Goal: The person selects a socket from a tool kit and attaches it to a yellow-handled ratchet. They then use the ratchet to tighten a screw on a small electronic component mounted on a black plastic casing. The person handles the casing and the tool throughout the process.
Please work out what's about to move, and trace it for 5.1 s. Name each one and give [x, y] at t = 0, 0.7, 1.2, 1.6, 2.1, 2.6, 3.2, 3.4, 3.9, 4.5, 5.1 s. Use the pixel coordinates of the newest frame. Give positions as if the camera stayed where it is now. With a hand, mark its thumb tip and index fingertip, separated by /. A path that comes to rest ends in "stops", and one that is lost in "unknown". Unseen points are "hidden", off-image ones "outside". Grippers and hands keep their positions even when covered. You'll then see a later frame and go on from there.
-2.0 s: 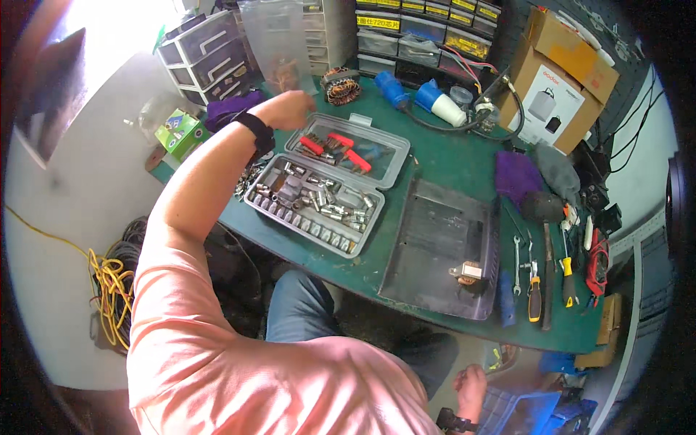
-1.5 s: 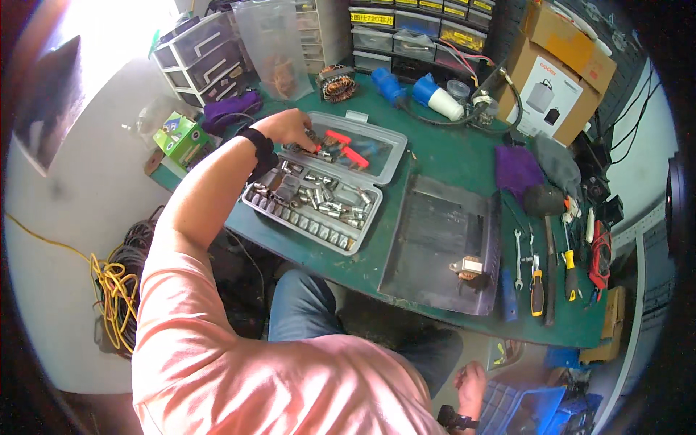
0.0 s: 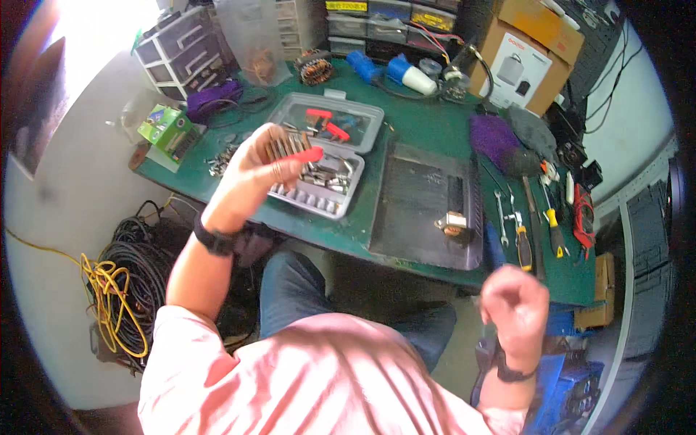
red bit holder with long bits: [297, 154] [371, 242] [373, 243] [369, 243] [370, 242] [371, 245] [304, 199] [275, 154] [285, 151] [274, 155] [275, 153]
single metal screwdriver bit: hidden [403, 240] [398, 240] [389, 245] [387, 242] [389, 244] hidden hidden hidden hidden hidden
left hand: [303, 163]/[291, 150] [380, 255]/[381, 239] [386, 256]/[391, 241] [383, 256]/[387, 244] [385, 251]/[387, 245] [388, 253]/[392, 248] [303, 231]/[292, 187] [254, 229]/[249, 211] [252, 244]/[251, 235] [257, 244]/[254, 236] [248, 255]/[243, 246]
right hand: [481, 298]/[485, 300] [408, 231]/[410, 230] [404, 239]/[407, 236] [395, 245]/[398, 242] [390, 243]/[393, 243] [395, 244]/[396, 245] [313, 189]/[315, 185] [275, 139]/[278, 136] [280, 138]/[280, 139] [292, 145]/[277, 141] [362, 99]/[363, 97]

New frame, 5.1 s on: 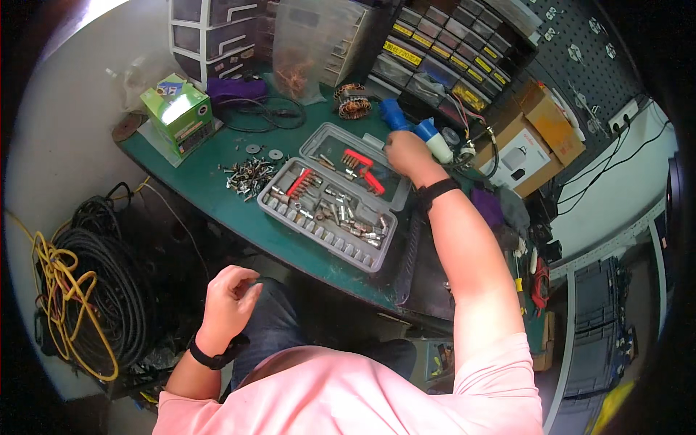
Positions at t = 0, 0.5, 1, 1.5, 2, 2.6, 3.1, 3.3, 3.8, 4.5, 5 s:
red bit holder with brass-colored bits: [358, 159] [356, 151] [345, 221] [351, 227] stops
red bit holder with short bits: [373, 183] [373, 183] [373, 183] [373, 183] [373, 183] hidden hidden hidden [367, 178] [352, 199] [360, 219]
left hand: [258, 289]/[254, 279] [259, 294]/[256, 285] [260, 293]/[257, 284] [261, 300]/[258, 291] [259, 301]/[256, 292] [262, 304]/[259, 295] [264, 305]/[261, 295] stops
right hand: [392, 152]/[390, 149] [371, 158]/[372, 157] [359, 227]/[370, 225] [356, 177]/[350, 163] [356, 174]/[349, 164] [313, 171]/[322, 166] [316, 169]/[316, 167] [331, 161]/[329, 160] [372, 180]/[379, 176] [361, 201]/[363, 193] [369, 221]/[373, 212]

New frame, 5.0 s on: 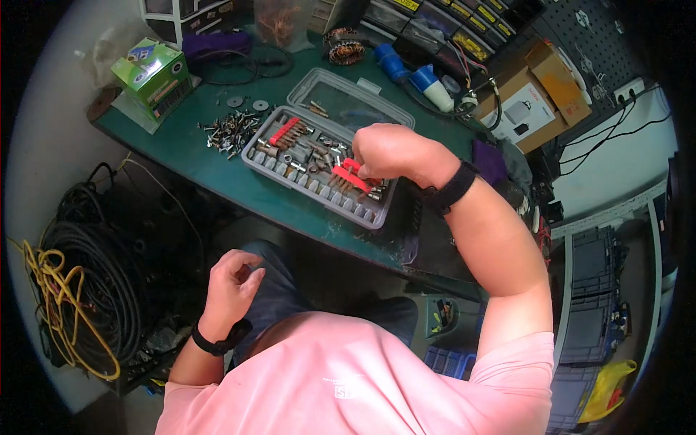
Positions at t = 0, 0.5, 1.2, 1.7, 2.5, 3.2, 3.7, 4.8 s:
pair of loose screwdriver bits: [319, 109] [319, 109] [305, 101] [310, 107] [318, 119] [325, 167] [322, 173] [322, 173]
left hand: [261, 273]/[257, 264] [257, 275]/[254, 266] [251, 275]/[247, 265] [250, 277]/[246, 268] [252, 274]/[249, 266] [254, 278]/[250, 269] [254, 277]/[250, 268] [277, 286]/[276, 273]
right hand: [368, 172]/[372, 162] [320, 112]/[313, 94] [317, 111]/[312, 102] [318, 108]/[317, 110] [331, 121]/[329, 122] [322, 160]/[321, 159] [312, 150]/[316, 137] [410, 98]/[406, 96]

